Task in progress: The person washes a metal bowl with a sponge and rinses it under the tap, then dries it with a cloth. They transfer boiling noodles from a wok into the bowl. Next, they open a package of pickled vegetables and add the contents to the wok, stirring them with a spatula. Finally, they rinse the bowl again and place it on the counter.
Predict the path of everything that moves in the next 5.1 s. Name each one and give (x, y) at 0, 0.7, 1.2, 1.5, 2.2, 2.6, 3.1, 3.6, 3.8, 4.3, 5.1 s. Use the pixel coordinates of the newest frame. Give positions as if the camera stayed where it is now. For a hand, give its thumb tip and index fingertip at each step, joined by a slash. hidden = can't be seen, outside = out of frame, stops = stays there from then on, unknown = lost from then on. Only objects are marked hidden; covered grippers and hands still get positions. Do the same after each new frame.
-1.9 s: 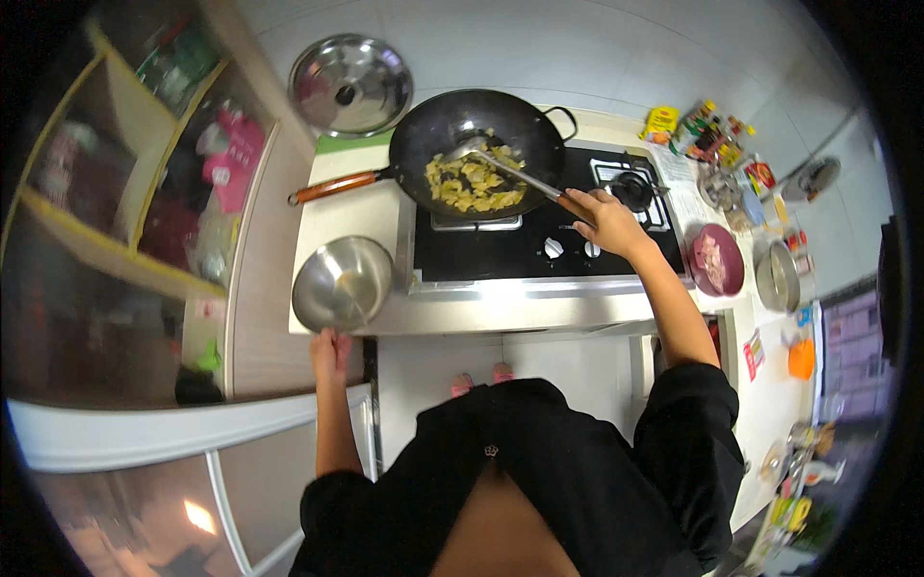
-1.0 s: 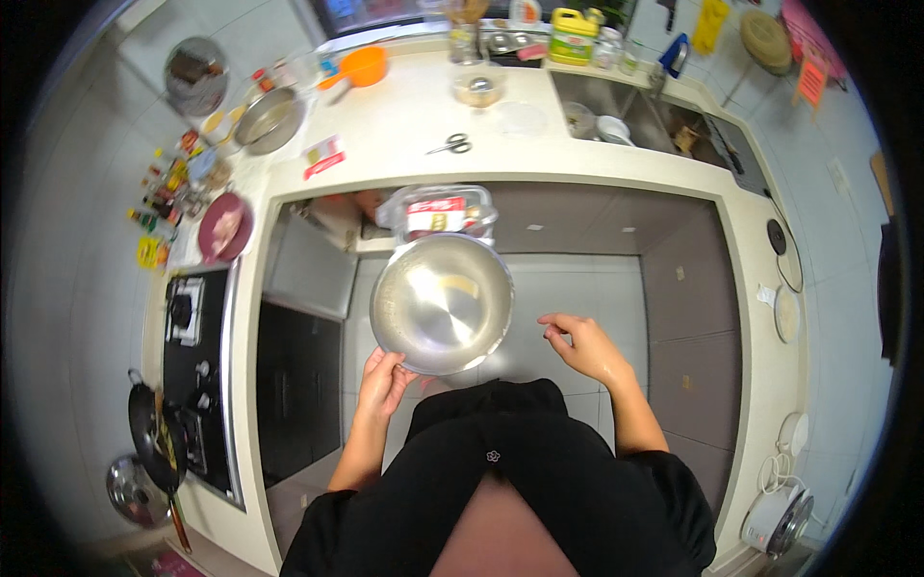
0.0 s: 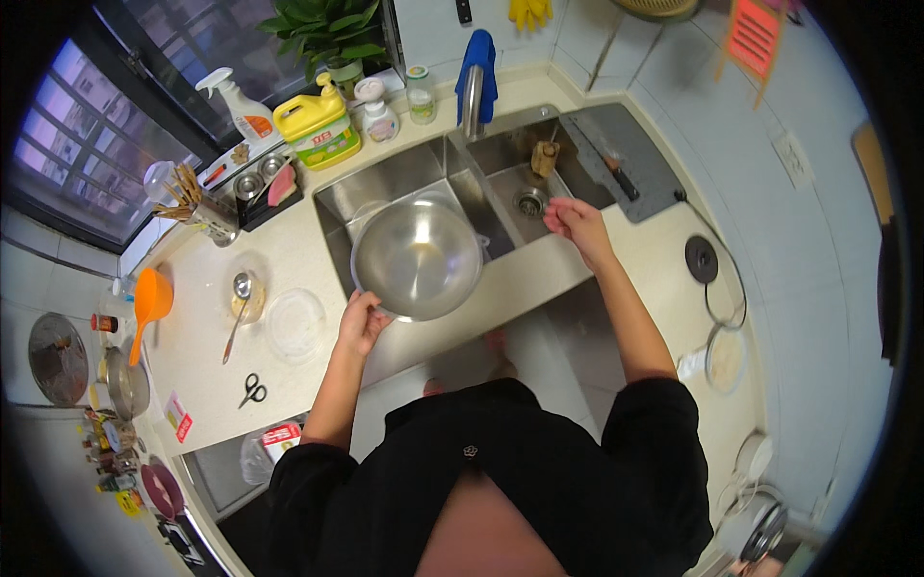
stainless steel bowl: (417, 260) (439, 205) (442, 203) (463, 207) (435, 220) (404, 208) (395, 208) (450, 214) (432, 214) (382, 190) (341, 260)
left hand: (377, 300)/(377, 287) (430, 254)/(424, 251) (436, 249)/(429, 249) (441, 254)/(436, 251) (418, 265)/(411, 262) (390, 258)/(363, 232) (391, 255)/(375, 245) (444, 264)/(437, 258) (423, 264)/(402, 253) (351, 249)/(344, 212) (364, 314)/(348, 306)
right hand: (561, 209)/(551, 203) (470, 97)/(465, 94) (474, 92)/(471, 92) (476, 95)/(475, 94) (479, 91)/(476, 94) (478, 93)/(475, 94) (474, 96)/(472, 96) (475, 98)/(474, 96) (489, 104)/(489, 103) (533, 220)/(526, 223) (515, 269)/(511, 273)

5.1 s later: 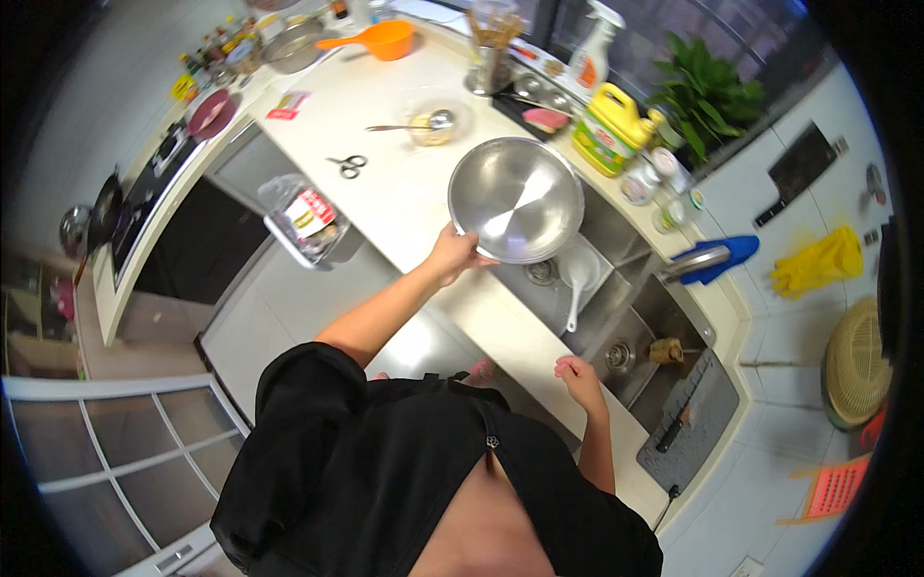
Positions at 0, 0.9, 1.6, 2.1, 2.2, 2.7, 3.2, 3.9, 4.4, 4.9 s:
stainless steel bowl: (515, 201) (138, 330) (99, 313) (101, 304) stops
metal spatula with wooden handle: hidden (107, 205) (107, 205) (102, 212) (99, 209) (92, 208) (93, 205) (87, 219) (86, 203) (95, 204)
left hand: (474, 241)/(474, 223) (154, 357)/(159, 353) (112, 331)/(114, 329) (109, 324)/(114, 323) (107, 329)/(109, 334) (87, 275)/(82, 265) (88, 278)/(85, 272) (79, 274)/(77, 269) (91, 299)/(91, 294) (96, 290)/(97, 285)
right hand: (562, 364)/(557, 362) (252, 279)/(256, 285) (115, 191)/(114, 186) (116, 207)/(115, 198) (112, 207)/(110, 198) (102, 198)/(101, 194) (104, 198)/(103, 193) (96, 207)/(96, 204) (95, 188)/(95, 186) (107, 196)/(105, 193)

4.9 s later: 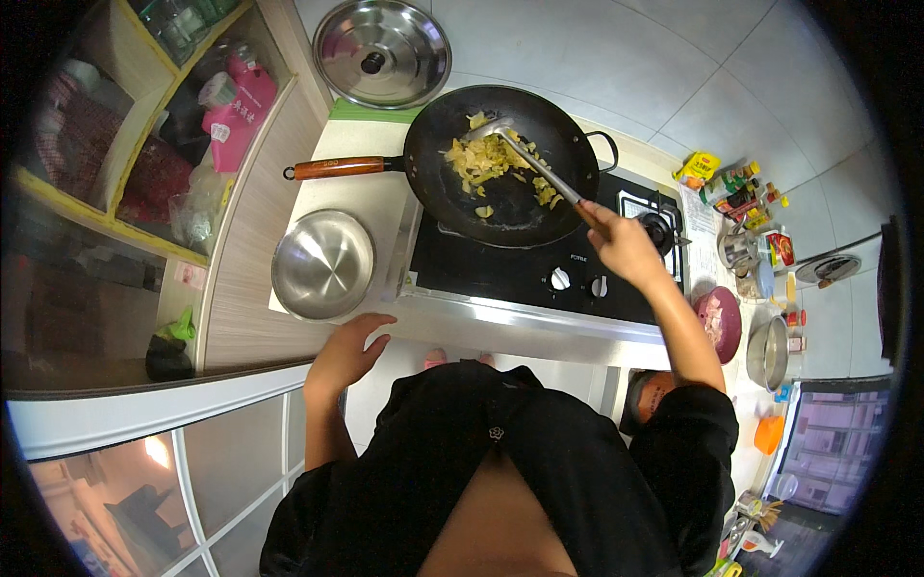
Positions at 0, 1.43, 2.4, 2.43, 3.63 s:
metal spatula with wooden handle: (546, 172) (565, 208) (580, 213) stops
silver stove knob: (559, 278) (559, 278) (559, 278) (559, 278) (569, 258)
left hand: (387, 340)/(391, 322) (398, 382)/(399, 362) (445, 467)/(434, 452) (445, 467)/(433, 452) (423, 472)/(412, 461)
right hand: (600, 242)/(592, 209) (623, 273)/(618, 244) (596, 272)/(600, 268) (585, 275)/(589, 269) (566, 260)/(574, 256)

